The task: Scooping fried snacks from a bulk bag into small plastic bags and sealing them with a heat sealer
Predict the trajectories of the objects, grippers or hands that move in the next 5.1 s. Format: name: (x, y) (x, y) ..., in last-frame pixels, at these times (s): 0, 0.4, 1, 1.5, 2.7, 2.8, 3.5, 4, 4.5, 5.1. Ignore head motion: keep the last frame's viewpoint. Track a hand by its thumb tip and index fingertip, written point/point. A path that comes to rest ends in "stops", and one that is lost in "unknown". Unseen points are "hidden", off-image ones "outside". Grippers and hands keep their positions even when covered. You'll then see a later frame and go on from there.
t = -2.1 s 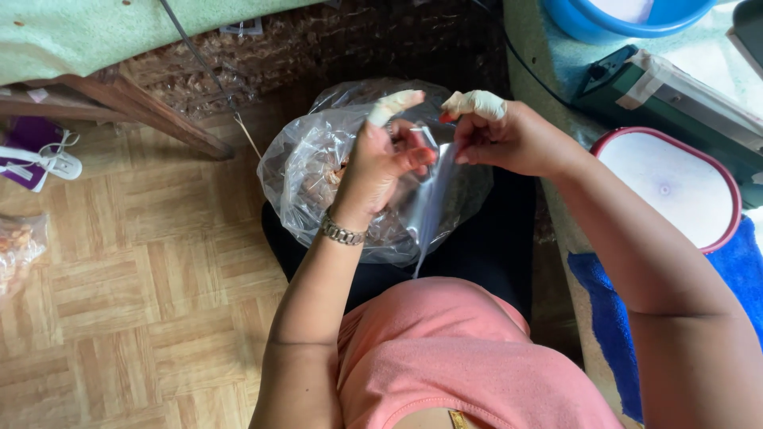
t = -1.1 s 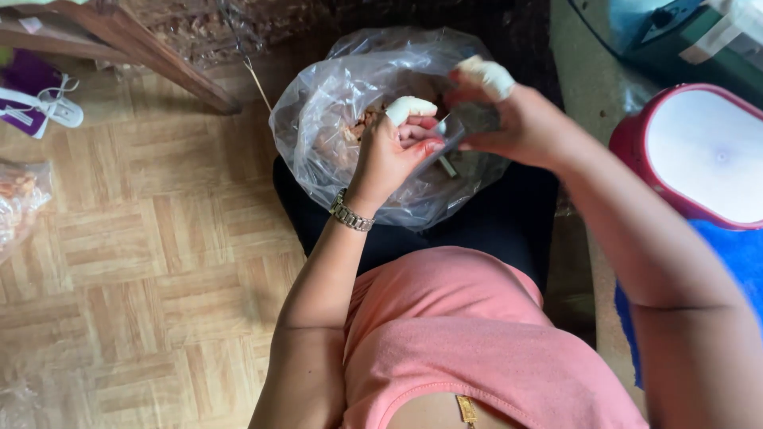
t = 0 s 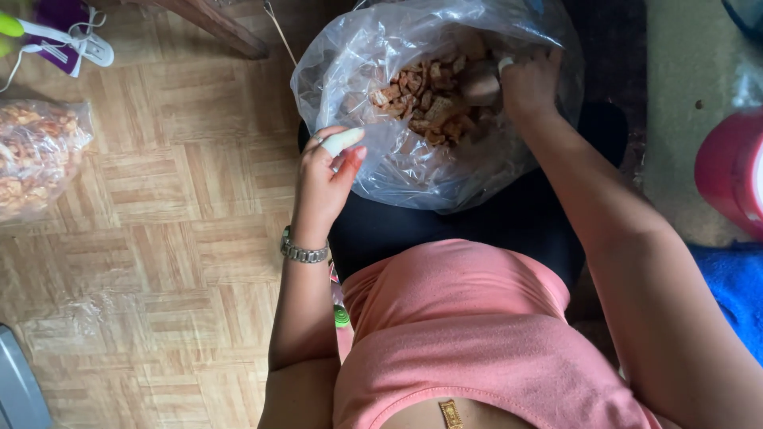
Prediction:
small clear plastic bag: (376, 145) (379, 137) (381, 131) (353, 122) (411, 101) (423, 103) (454, 111) (457, 107) (439, 112) (503, 98)
metal scoop: (480, 83) (464, 94) (448, 115) (429, 135) (467, 91) (469, 98) (493, 105) (498, 107) (487, 88) (481, 89)
left hand: (359, 152)/(360, 133) (351, 153)/(366, 137) (347, 146)/(360, 129) (335, 146)/(338, 130) (404, 103)/(409, 83) (413, 99)/(419, 80) (443, 105)/(453, 93) (467, 95)/(454, 106) (432, 107)/(436, 96) (460, 135)/(469, 78)
right hand: (504, 95)/(503, 77) (492, 97)/(488, 93) (487, 112)/(485, 113) (455, 149)/(446, 129) (515, 127)/(512, 99) (523, 122)/(523, 100) (547, 133)/(571, 119) (550, 134)/(570, 120) (505, 121)/(516, 98) (534, 91)/(564, 61)

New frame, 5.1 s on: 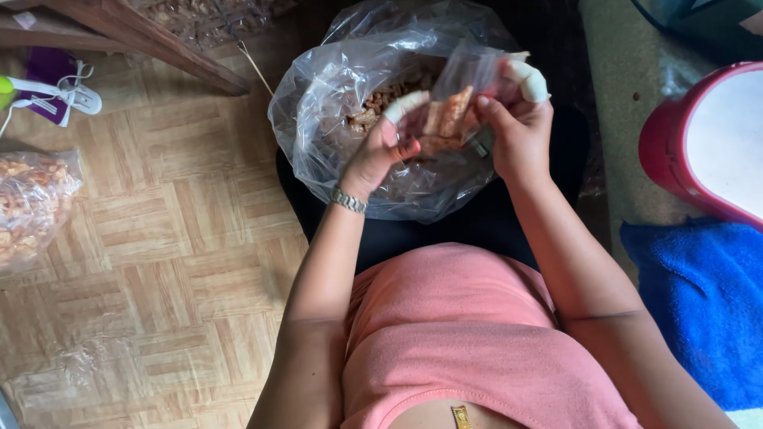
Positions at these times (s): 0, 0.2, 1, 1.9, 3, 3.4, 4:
small clear plastic bag: (453, 107) (460, 109) (436, 153) (422, 155) (342, 129) (396, 119) (426, 160)
long flat fried snack piece: hidden hidden hidden hidden hidden (505, 89) (446, 165)
left hand: (415, 143)/(422, 93) (417, 164)/(422, 130) (397, 165)/(397, 143) (405, 171)/(402, 154) (319, 158)/(317, 139) (367, 149)/(368, 128) (404, 169)/(398, 150)
right hand: (480, 99)/(501, 70) (493, 110)/(517, 79) (475, 184)/(485, 110) (443, 167)/(454, 126) (404, 108)/(406, 104) (528, 96)/(564, 66) (474, 162)/(495, 128)

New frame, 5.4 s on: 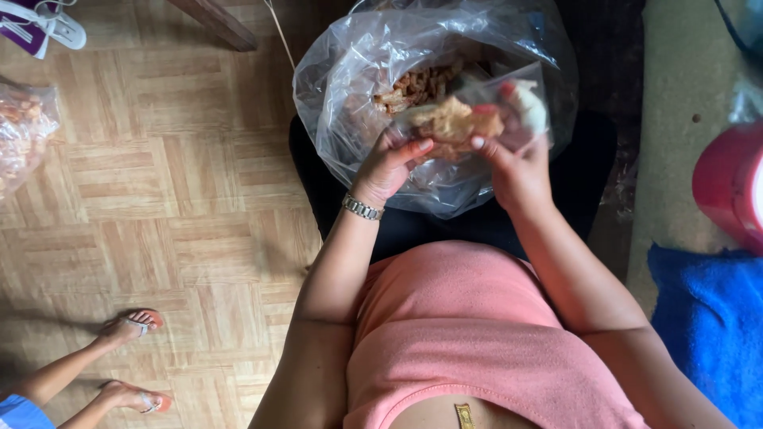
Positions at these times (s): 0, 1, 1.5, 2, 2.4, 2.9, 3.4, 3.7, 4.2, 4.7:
small clear plastic bag: (467, 117) (324, 111) (314, 116) (419, 109) (492, 151) (578, 112) hidden hidden hidden hidden
short fried snack piece: hidden hidden hidden (507, 48) (519, 121) (571, 99) hidden hidden hidden hidden
left hand: (428, 144)/(437, 115) (366, 158)/(351, 116) (351, 157)/(339, 113) (423, 166)/(421, 128) (465, 178)/(477, 118) (529, 164)/(540, 111) outside outside outside outside
right hand: (473, 142)/(505, 88) (433, 123)/(444, 116) (386, 101)/(389, 85) (513, 50)/(532, 35) (532, 128)/(545, 104) (489, 349)/(462, 308) outside outside outside outside

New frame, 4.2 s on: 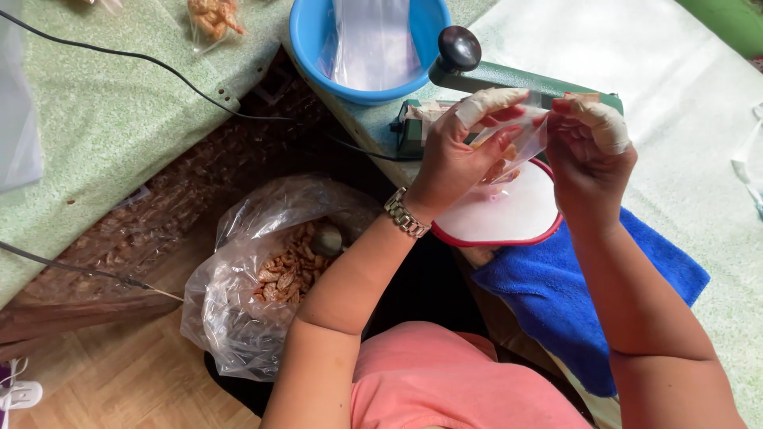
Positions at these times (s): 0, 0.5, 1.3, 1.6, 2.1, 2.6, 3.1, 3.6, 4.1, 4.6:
small clear plastic bag: (510, 149) (510, 164) (425, 150) (484, 167) (499, 146) (499, 139) (484, 129) (481, 123) (483, 150) (489, 162)
green heat sealer: (510, 110) (510, 110) (510, 110) (510, 110) (507, 129) (497, 127) (505, 129) (518, 134) (489, 114) (489, 114)
left hand: (517, 130)/(522, 95) (521, 132)/(530, 96) (365, 110)/(357, 90) (443, 109)/(436, 90) (452, 92)/(467, 81) (489, 15)/(470, 35) (491, 9)/(492, 9) (487, 8)/(492, 6) (444, 34)/(438, 14) (487, 184)/(467, 133)
right hand: (545, 134)/(564, 109) (548, 137)/(573, 111) (424, 62)/(408, 57) (510, 72)/(496, 74) (523, 89)/(506, 87) (507, 69)/(504, 69) (510, 72)/(502, 71) (514, 71)/(506, 64) (510, 68)/(503, 58) (519, 57)/(516, 44)

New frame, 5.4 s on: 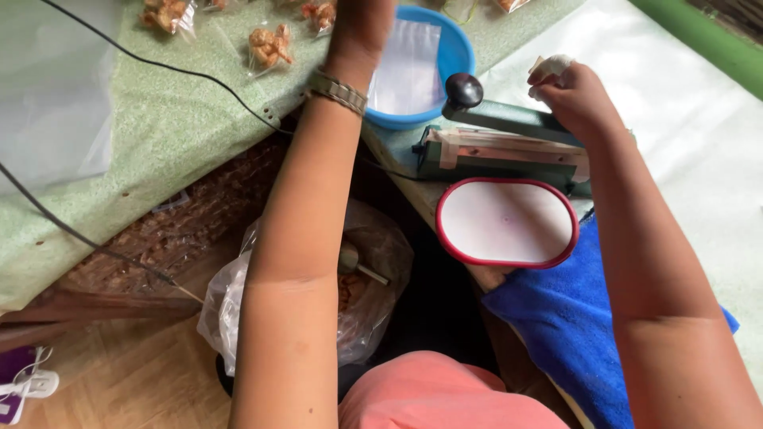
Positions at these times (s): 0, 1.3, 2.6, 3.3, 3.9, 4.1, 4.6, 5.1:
small clear plastic bag: hidden (287, 223) (240, 319) (278, 294) (307, 280) (309, 280) (318, 281) (316, 283)
metal scoop: (351, 260) (351, 260) (341, 285) (337, 267) (323, 260) stops
left hand: (447, 13)/outside (258, 227)/(249, 225) (236, 343)/(234, 318) (274, 302)/(272, 282) (309, 281)/(298, 263) (309, 277)/(299, 260) (311, 270)/(312, 268) (302, 287)/(308, 268)
right hand: (533, 92)/(530, 85) (359, 255)/(358, 242) (364, 265)/(358, 266) (363, 265)/(356, 257) (354, 259)/(365, 247) (346, 262)/(357, 247) (337, 250)/(343, 248) (344, 256)/(345, 249)

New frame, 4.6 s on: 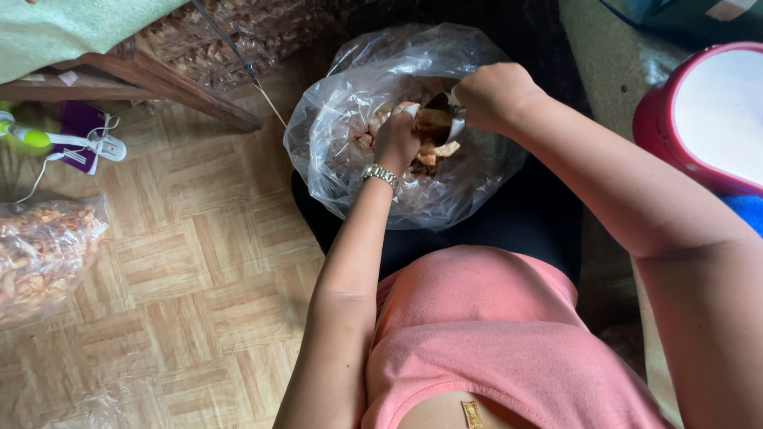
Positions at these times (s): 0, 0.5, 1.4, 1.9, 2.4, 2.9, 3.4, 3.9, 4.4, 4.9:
small clear plastic bag: (420, 138) (414, 140) (406, 137) (412, 138) (424, 125) (378, 141) (367, 149) (369, 133) (419, 158) (447, 173)
metal scoop: (440, 118) (445, 116) hidden hidden (452, 143) stops
thin fried snack strip: hidden hidden hidden hidden hidden hidden hidden (423, 102) (463, 141) (453, 165)
left hand: (418, 123)/(417, 120) (398, 139)/(410, 120) (400, 143)/(397, 124) (407, 146)/(411, 119) (378, 137)/(391, 134) (344, 171)/(338, 138) (332, 164)/(329, 167) (340, 148)/(336, 143) (383, 169)/(379, 151) (418, 183)/(411, 152)
right hand: (472, 106)/(475, 107) (479, 116)/(481, 108) (421, 152)/(423, 128) (426, 157)/(423, 141) (454, 131)/(451, 114) (437, 110)/(434, 90) (427, 122)/(425, 116) (438, 110)/(439, 97) (497, 153)/(505, 133) (479, 173)/(494, 156)

